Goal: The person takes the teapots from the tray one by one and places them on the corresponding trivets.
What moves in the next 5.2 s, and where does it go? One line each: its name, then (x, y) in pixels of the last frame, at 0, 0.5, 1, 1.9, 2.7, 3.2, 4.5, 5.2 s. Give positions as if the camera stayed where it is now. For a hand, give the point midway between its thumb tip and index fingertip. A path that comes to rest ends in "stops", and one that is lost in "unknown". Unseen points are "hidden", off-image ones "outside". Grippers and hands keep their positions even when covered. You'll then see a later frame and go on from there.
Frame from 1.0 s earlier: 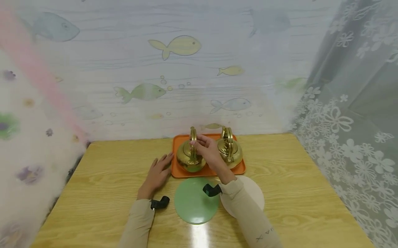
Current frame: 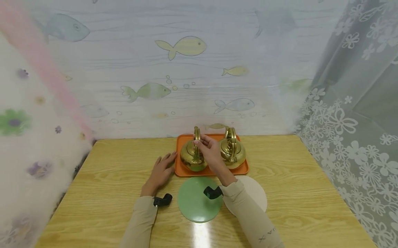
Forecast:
gold metal teapot: (194, 154) (193, 156) (193, 157) (196, 164) (197, 176) (199, 182) (199, 190) (198, 192)
right hand: (193, 138) (191, 140) (192, 141) (196, 147) (199, 159) (201, 164) (200, 175) (198, 178)

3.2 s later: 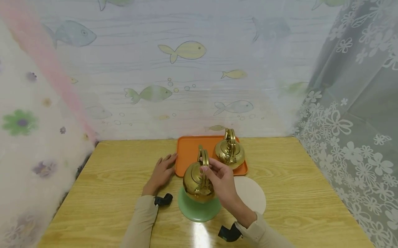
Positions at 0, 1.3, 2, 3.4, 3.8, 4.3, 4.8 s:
gold metal teapot: (199, 181) (199, 190) (199, 191) (199, 194) stops
right hand: (201, 163) (200, 174) (198, 177) (203, 184) (217, 181) (241, 164) (252, 144)

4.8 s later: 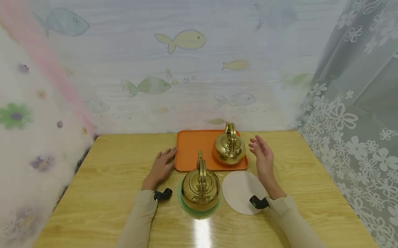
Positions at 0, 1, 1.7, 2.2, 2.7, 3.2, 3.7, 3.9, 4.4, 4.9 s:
gold metal teapot: (230, 147) (230, 147) (230, 147) (229, 147) (228, 147) (228, 148) (231, 151) (231, 151) (233, 153) (235, 157)
right hand: (253, 139) (240, 130) (234, 130) (229, 131) (228, 131) (231, 131) (234, 133) (236, 134) (239, 137) (242, 141)

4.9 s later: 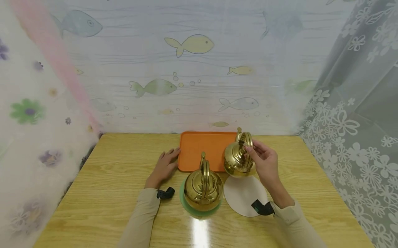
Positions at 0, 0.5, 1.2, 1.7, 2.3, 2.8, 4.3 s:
gold metal teapot: (239, 158) (241, 163) (242, 169) (244, 173) (246, 177) (251, 181) (249, 187)
right hand: (246, 144) (247, 148) (249, 155) (251, 161) (253, 166) (259, 170) (257, 175)

